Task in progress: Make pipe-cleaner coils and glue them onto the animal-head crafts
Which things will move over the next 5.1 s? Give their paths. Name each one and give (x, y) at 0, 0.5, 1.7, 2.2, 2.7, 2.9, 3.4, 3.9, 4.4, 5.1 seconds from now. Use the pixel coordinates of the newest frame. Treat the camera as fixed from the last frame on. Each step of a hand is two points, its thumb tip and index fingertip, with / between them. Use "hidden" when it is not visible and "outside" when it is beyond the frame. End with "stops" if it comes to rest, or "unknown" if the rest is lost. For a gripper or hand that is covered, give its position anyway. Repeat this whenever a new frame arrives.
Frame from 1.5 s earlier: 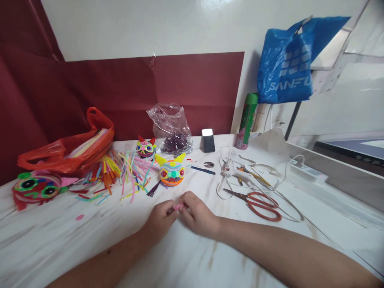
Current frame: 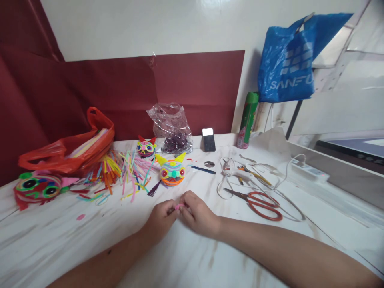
left hand: (181, 210)/(176, 217) (181, 209)/(176, 217) (180, 207)/(177, 215) (174, 204)/(172, 212) (178, 205)/(175, 206) (178, 205)/(175, 206) (176, 204)/(176, 203) (180, 206)/(177, 212) stops

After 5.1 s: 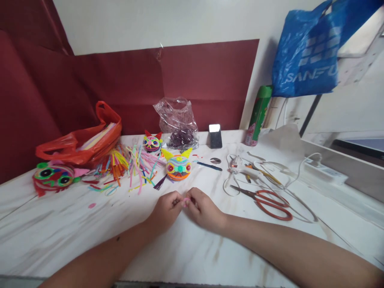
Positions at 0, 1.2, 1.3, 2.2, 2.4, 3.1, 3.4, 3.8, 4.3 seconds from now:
small pink pipe-cleaner coil: (186, 201) (198, 167) (199, 163) (188, 161) (189, 160) stops
left hand: (185, 201)/(182, 208) (181, 195)/(182, 196) (182, 195)/(182, 197) (172, 178)/(165, 166) (174, 179)/(166, 166) (181, 175)/(170, 161) stops
right hand: (187, 201)/(187, 204) (198, 167)/(202, 172) (199, 163)/(203, 166) (186, 160)/(190, 163) (187, 159)/(191, 162) (190, 158)/(193, 162) stops

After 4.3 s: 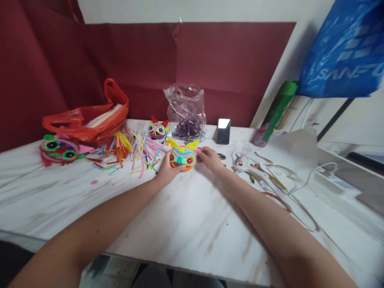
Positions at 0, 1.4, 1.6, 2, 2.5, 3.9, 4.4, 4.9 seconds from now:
small pink pipe-cleaner coil: (197, 151) (197, 153) (198, 153) (199, 152) (212, 166) stops
left hand: (185, 166)/(176, 150) (185, 171)/(175, 152) (186, 171)/(176, 152) (184, 168)/(174, 151) (183, 164)/(173, 150) (175, 159)/(172, 151) (187, 177)/(189, 165) (201, 209)/(202, 200)
right hand: (195, 150)/(198, 154) (195, 153)/(198, 156) (195, 153)/(198, 157) (197, 149)/(200, 154) (212, 156)/(214, 158) (214, 160)/(215, 163) (241, 125)/(237, 131) unknown

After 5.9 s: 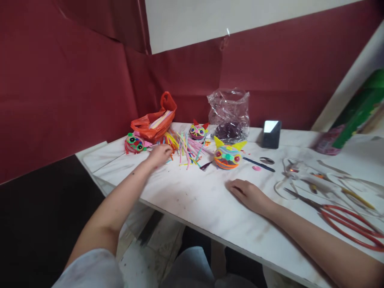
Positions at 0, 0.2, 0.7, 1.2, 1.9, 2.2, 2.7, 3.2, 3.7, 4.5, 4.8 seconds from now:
long pink pipe cleaner: hidden hidden hidden hidden hidden (188, 137) (194, 163) (202, 204) (213, 218) (208, 209) (201, 201)
left hand: (170, 154)/(172, 155) (152, 156)/(152, 159) (158, 165)/(158, 166) (165, 149)/(166, 152) (190, 161)/(190, 164) (186, 137)/(190, 138) unknown
right hand: (230, 188)/(227, 191) (229, 188)/(226, 192) (230, 189)/(227, 194) (230, 188)/(230, 194) (229, 187)/(230, 194) (229, 187)/(231, 194) (232, 187)/(230, 193) (233, 183)/(230, 182) (231, 181)/(231, 188) (242, 173)/(238, 181) (241, 170)/(238, 180)

